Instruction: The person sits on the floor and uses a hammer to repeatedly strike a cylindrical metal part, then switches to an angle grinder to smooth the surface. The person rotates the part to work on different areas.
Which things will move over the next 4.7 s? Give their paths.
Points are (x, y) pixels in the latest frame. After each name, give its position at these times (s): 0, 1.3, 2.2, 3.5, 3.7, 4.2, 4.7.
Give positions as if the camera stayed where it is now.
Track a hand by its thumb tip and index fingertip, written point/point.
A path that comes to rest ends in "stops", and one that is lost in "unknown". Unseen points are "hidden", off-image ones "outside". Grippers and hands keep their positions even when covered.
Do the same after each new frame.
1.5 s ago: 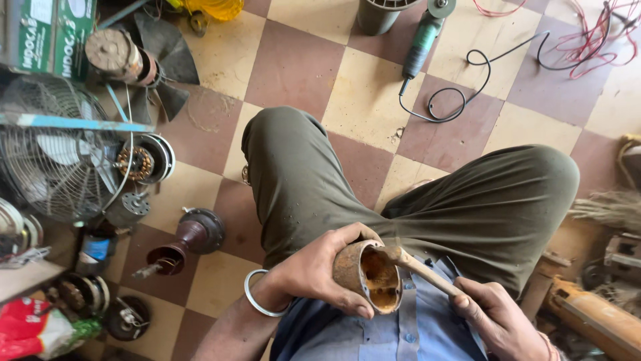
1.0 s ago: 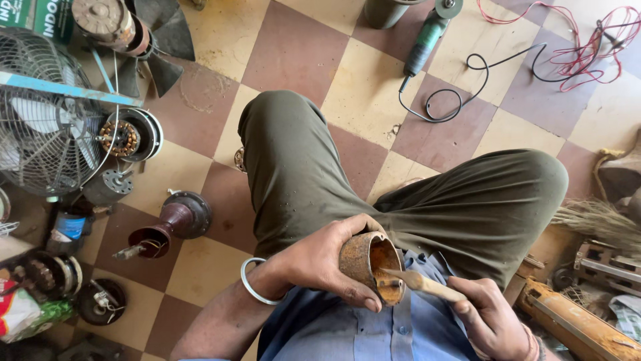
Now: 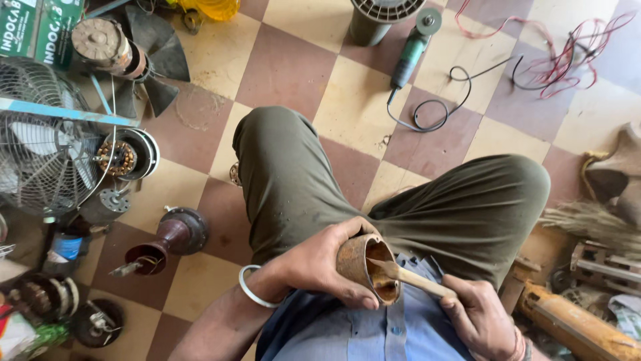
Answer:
rusty cylindrical metal housing: (367, 269) (369, 269) (367, 263) (386, 247) stops
small hammer: (419, 282) (419, 275) (440, 270) (413, 274) (411, 277) (417, 277) (436, 281)
left hand: (372, 310)/(381, 250) (373, 317)/(385, 241) (365, 312)/(383, 228) (395, 260)/(396, 232) (396, 259)/(394, 233) (391, 246)/(395, 226) (394, 251)/(385, 219)
right hand: (436, 294)/(448, 302) (432, 287)/(448, 292) (455, 288)/(453, 296) (440, 298)/(443, 306) (436, 299)/(443, 306) (439, 299)/(445, 307) (446, 297)/(448, 308)

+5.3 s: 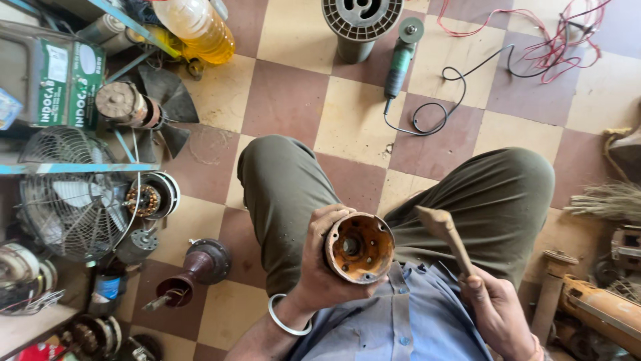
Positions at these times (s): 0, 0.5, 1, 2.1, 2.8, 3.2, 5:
rusty cylindrical metal housing: (358, 247) (338, 228) (349, 236) (345, 212) (350, 219) stops
small hammer: (454, 244) (467, 255) (461, 258) (462, 259) (458, 258) (457, 257) hidden
left hand: (386, 277)/(347, 214) (366, 262)/(329, 199) (377, 259)/(333, 203) (303, 192)/(346, 183) (309, 192)/(357, 190) (314, 191)/(361, 190) (325, 192)/(343, 185)
right hand: (469, 278)/(464, 293) (483, 286)/(485, 316) (470, 282)/(471, 313) (467, 284)/(468, 311) (465, 284)/(465, 314) (463, 284)/(463, 312) unknown

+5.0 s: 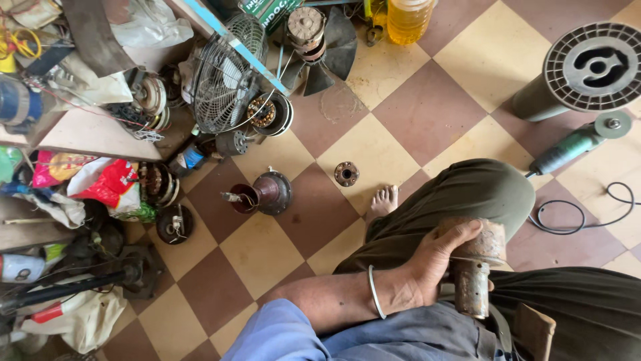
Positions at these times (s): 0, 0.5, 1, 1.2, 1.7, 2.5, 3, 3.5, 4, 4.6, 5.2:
rusty cylindrical metal housing: (475, 261) (474, 247) (465, 243) (450, 234) (428, 232) (478, 240) (509, 246) (510, 255) (545, 269) outside (619, 117)
left hand: (475, 225)/(482, 228) (465, 206)/(482, 223) (448, 200)/(481, 221) (426, 194)/(473, 223) (410, 192)/(465, 227) (570, 251)/(576, 265) (537, 222)/(529, 229) (532, 230)/(523, 235) (577, 238)/(559, 241) outside outside/(630, 104)

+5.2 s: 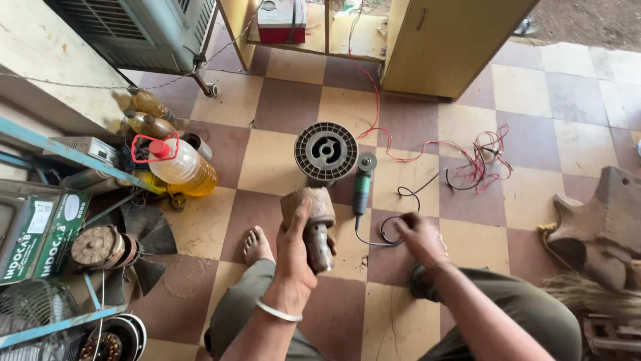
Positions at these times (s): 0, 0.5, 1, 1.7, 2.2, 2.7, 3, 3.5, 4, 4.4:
rusty cylindrical metal housing: (311, 223) (347, 258) (330, 236) (379, 235) (401, 243) (408, 241) (413, 243) (392, 238) (342, 199) (337, 200)
green angle grinder: (363, 187) (362, 187) (364, 195) (415, 151) (399, 167) (406, 171) (407, 169) (401, 177) (408, 189) (394, 194)
left hand: (305, 202)/(314, 206) (259, 215)/(250, 201) (317, 217)/(314, 219) (391, 229)/(385, 209) (411, 257)/(400, 212) (419, 259)/(407, 212) (426, 262)/(412, 215) (397, 234)/(396, 209) (316, 179)/(352, 192) (308, 183)/(346, 195)
right hand: (391, 220)/(397, 218) (337, 182)/(366, 186) (341, 188)/(347, 197) (407, 178)/(406, 173) (448, 170)/(403, 174) (461, 175)/(413, 175) (461, 175)/(413, 178) (439, 175)/(403, 175) (402, 208)/(418, 187) (403, 220)/(424, 194)

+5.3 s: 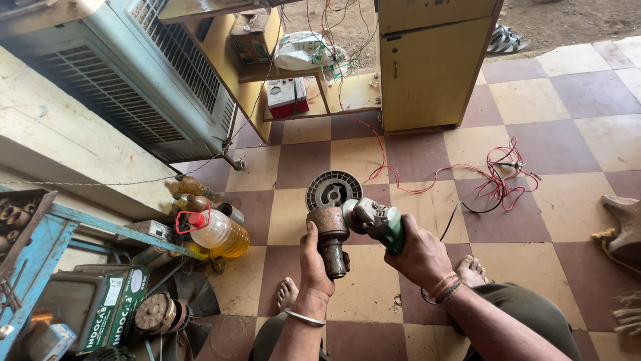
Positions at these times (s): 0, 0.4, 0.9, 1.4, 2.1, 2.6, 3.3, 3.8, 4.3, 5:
green angle grinder: (386, 228) (384, 224) (379, 226) (383, 220) (380, 230) (379, 226) (381, 234) (378, 244) (380, 242) (382, 250)
left hand: (308, 223)/(325, 229) (312, 221)/(319, 231) (308, 224)/(332, 233) (338, 235)/(330, 237) (348, 254)/(323, 239) (336, 256)/(311, 236) (333, 255)/(308, 228) (325, 255)/(305, 229) (326, 258)/(310, 231) (325, 262)/(311, 235)
right hand: (389, 254)/(401, 227) (390, 249)/(401, 225) (389, 247)/(398, 221) (391, 247)/(402, 220) (391, 252)/(399, 225) (389, 251)/(400, 227) (390, 259)/(401, 235) (391, 269)/(400, 240) (391, 273)/(403, 244) (392, 277)/(403, 248)

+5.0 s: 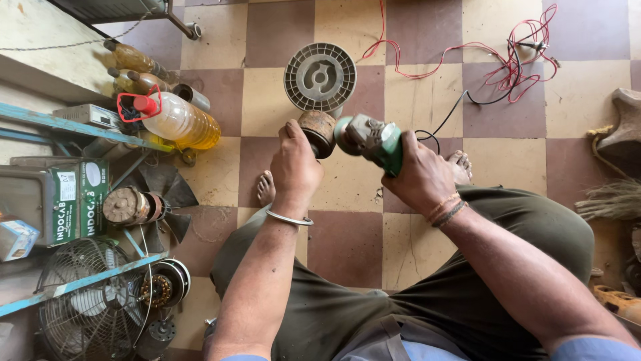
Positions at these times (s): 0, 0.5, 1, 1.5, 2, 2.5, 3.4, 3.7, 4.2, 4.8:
green angle grinder: (380, 144) (374, 138) (373, 148) (376, 137) (368, 137) (374, 141) (385, 139) (381, 137) (385, 137) (380, 132)
left hand: (309, 157)/(293, 125) (319, 159)/(295, 134) (322, 156)/(290, 133) (314, 154)/(290, 131) (319, 156)/(291, 132) (323, 154)/(290, 137) (317, 137)/(324, 142) (307, 137)/(313, 142) (325, 148)/(321, 149) (338, 158)/(332, 159)

